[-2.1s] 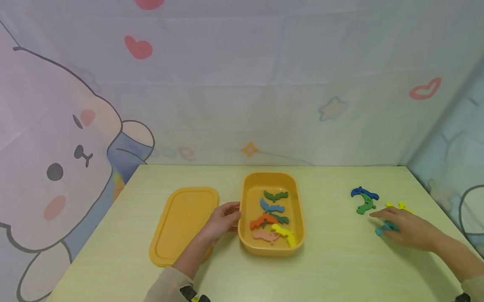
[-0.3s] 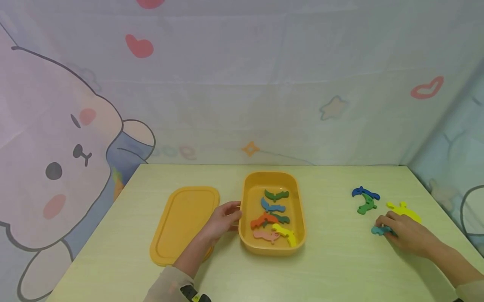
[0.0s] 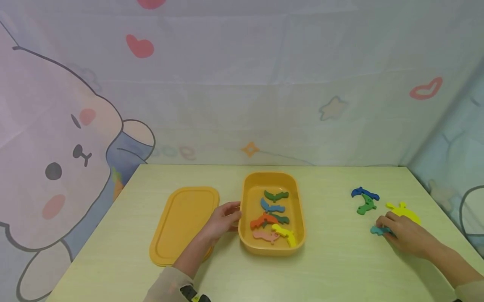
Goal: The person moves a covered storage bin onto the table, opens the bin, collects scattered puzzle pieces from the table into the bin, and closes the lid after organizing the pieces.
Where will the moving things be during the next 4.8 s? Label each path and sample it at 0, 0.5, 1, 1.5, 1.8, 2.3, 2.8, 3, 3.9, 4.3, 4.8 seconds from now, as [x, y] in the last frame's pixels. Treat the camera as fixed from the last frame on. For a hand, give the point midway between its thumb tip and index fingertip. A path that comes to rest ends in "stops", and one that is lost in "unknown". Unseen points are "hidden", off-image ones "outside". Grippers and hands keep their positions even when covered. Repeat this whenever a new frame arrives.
teal animal puzzle piece: [381, 231] [378, 228] [373, 215] [362, 204] [351, 196] [332, 189] [314, 187] [305, 186] [283, 188] [274, 193] [273, 195]
right hand: [370, 227] [368, 224] [362, 213] [353, 203] [343, 197] [325, 189] [309, 187] [302, 187] [280, 187] [272, 191] [270, 193]

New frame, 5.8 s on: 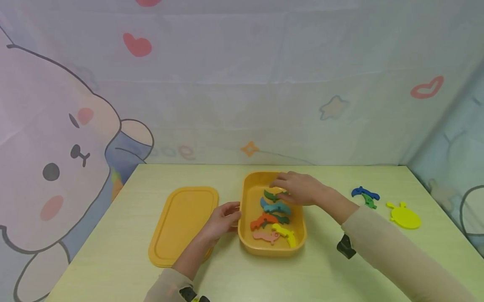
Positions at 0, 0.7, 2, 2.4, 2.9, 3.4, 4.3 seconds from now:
right hand: [271, 190] [295, 178] [340, 182] [349, 188] [354, 195] [355, 197] [350, 200]

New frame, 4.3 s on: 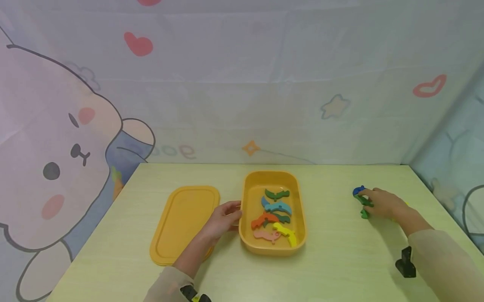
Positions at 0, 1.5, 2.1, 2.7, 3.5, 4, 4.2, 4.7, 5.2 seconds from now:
green animal puzzle piece: [366, 205] [361, 203] [361, 204] [356, 199] [339, 185] [323, 179] [315, 179] [300, 176] [286, 179]
right hand: [352, 199] [348, 202] [348, 203] [345, 197] [329, 185] [314, 180] [308, 179] [294, 178] [280, 180]

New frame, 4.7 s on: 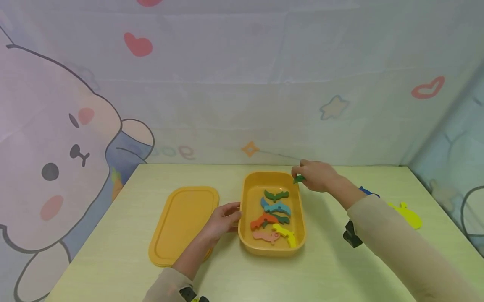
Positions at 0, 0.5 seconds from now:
green animal puzzle piece: [299, 179] [285, 181]
right hand: [294, 179] [280, 181]

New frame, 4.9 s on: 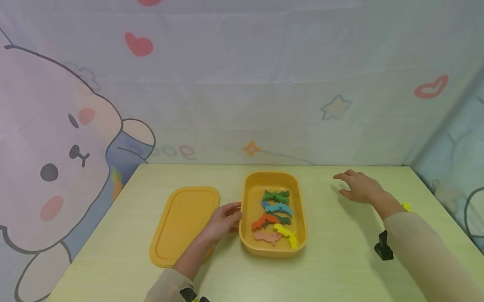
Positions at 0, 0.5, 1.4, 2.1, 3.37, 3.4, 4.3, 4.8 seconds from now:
dark blue animal puzzle piece: [371, 194] [371, 194] [361, 192] [362, 196] [358, 197] [357, 197] [346, 189] [336, 187]
right hand: [329, 183] [343, 186] [349, 192] [350, 195] [348, 196] [348, 196] [336, 189] [328, 187]

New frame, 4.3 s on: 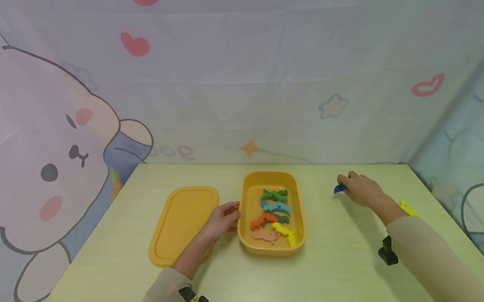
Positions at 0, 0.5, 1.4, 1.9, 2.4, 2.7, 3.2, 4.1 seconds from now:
dark blue animal puzzle piece: [341, 188] [332, 186] [307, 198] [292, 205] [279, 215] [271, 221] [266, 224] [268, 236]
right hand: [334, 187] [327, 186] [303, 195] [289, 202] [276, 209] [268, 213] [265, 215] [260, 217]

